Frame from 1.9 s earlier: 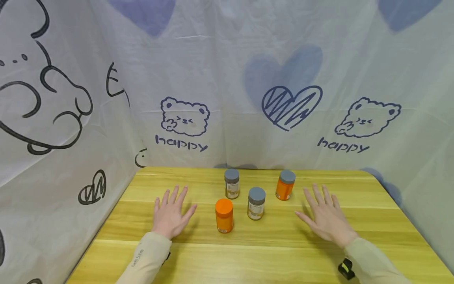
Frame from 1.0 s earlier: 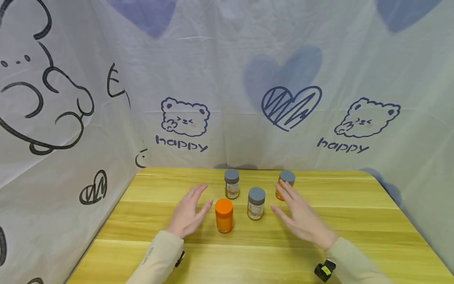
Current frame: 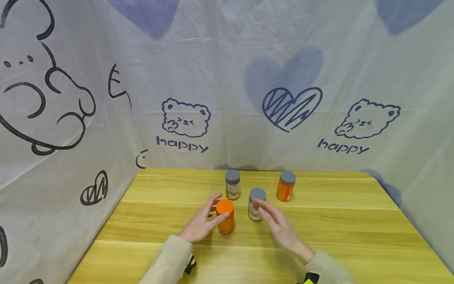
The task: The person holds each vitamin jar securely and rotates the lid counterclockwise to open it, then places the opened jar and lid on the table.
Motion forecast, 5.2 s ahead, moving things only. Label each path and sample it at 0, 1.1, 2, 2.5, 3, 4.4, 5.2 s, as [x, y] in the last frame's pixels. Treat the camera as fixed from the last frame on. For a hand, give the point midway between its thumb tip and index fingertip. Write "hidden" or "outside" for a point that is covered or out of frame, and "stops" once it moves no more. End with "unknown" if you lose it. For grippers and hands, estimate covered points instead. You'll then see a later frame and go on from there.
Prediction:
orange vitamin jar: [226, 223] [226, 222] [229, 226] [233, 229] [241, 233] [240, 240] [240, 241]
orange jar lid: [225, 207] [225, 207] [234, 211] [240, 216] [249, 223] [251, 224] [252, 225]
left hand: [224, 199] [230, 211] [235, 218] [239, 224] [246, 230] [244, 236] [244, 238]
right hand: [254, 201] [249, 209] [249, 209] [250, 208] [246, 211] [244, 218] [245, 221]

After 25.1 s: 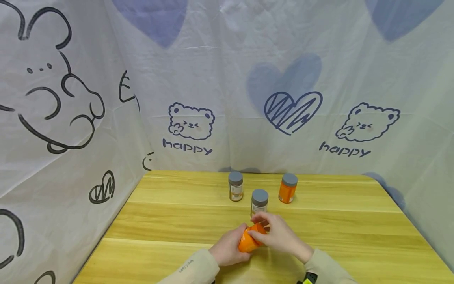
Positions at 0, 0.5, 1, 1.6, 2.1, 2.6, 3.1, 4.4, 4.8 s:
right hand: [247, 222] [247, 224] [247, 225] [246, 226] [246, 228] [246, 230] stops

